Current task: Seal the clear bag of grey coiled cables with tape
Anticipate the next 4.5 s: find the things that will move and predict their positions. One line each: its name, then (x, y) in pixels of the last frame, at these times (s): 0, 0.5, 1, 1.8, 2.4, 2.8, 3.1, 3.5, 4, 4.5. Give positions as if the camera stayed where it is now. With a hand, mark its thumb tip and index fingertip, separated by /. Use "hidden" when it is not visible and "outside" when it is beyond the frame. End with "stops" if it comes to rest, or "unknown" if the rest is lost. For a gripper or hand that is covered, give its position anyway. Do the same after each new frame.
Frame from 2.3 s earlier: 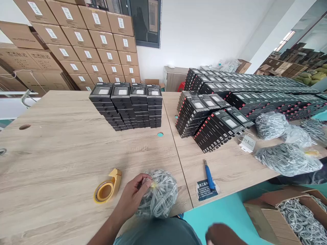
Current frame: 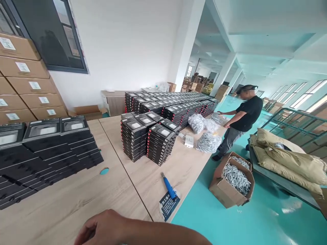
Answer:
strip of yellowish clear tape: hidden (66, 236) outside outside (25, 217) (43, 240) outside outside outside hidden
right hand: outside outside/(80, 239) outside outside outside outside outside outside outside/(86, 221) (129, 198)/(128, 200)

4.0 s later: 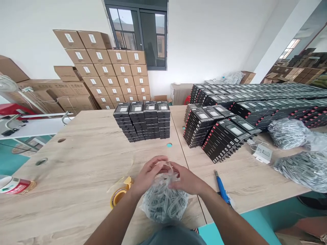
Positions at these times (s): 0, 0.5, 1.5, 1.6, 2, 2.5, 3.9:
left hand: (166, 167)/(167, 160) (143, 172)/(143, 172) (149, 175)/(147, 171) (146, 172)/(142, 177) (141, 179)/(138, 181) (140, 178)/(139, 181) (163, 175)/(166, 164)
right hand: (170, 183)/(166, 164) (193, 166)/(192, 167) (195, 181)/(198, 187) (196, 178)/(199, 184) (199, 183)/(205, 188) (198, 182)/(203, 184) (192, 174)/(194, 175)

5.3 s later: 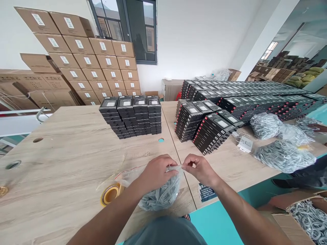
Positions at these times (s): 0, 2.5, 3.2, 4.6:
clear bag of grey coiled cables: (160, 191) (171, 181) (157, 191) (159, 183)
left hand: (175, 170)/(177, 169) (167, 170)/(166, 173) (129, 186)/(134, 183) (143, 167)/(144, 171)
right hand: (182, 166)/(184, 168) (175, 174)/(177, 172) (187, 171)/(189, 176) (167, 164)/(168, 165)

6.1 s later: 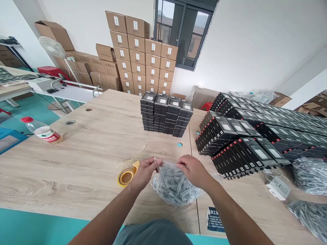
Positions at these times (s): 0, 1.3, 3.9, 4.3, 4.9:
clear bag of grey coiled cables: (175, 184) (172, 185) (195, 171) (175, 178) (179, 183)
right hand: (178, 165)/(178, 168) (172, 163)/(172, 166) (157, 162)/(159, 160) (181, 165)/(183, 167) (187, 171)/(186, 168)

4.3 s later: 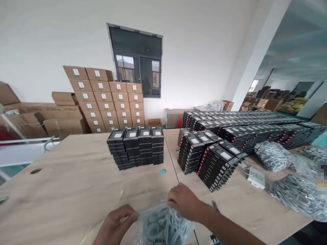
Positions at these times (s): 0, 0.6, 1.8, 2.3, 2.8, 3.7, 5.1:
clear bag of grey coiled cables: (163, 226) (167, 232) (168, 231) (176, 213) (174, 216) (173, 230) (180, 224)
right hand: (166, 203)/(169, 205) (174, 209)/(172, 205) (171, 206)/(172, 206) (166, 203)/(167, 201) (181, 201)/(184, 199) (184, 203)/(185, 202) (186, 203)/(188, 201)

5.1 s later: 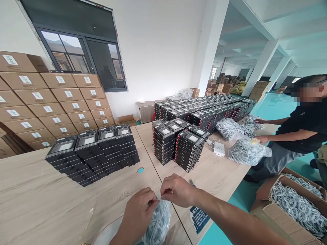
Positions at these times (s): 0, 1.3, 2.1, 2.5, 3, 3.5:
clear bag of grey coiled cables: (156, 223) (151, 229) (147, 227) (146, 235) (147, 232) (147, 229)
left hand: (155, 199)/(152, 208) (149, 203)/(150, 210) (138, 207)/(136, 218) (139, 210)/(140, 216) (137, 209)/(136, 218) (130, 218)/(126, 232)
right hand: (161, 199)/(162, 197) (165, 196)/(167, 197) (173, 194)/(175, 194) (148, 205)/(152, 208) (151, 202)/(155, 203) (168, 194)/(172, 200)

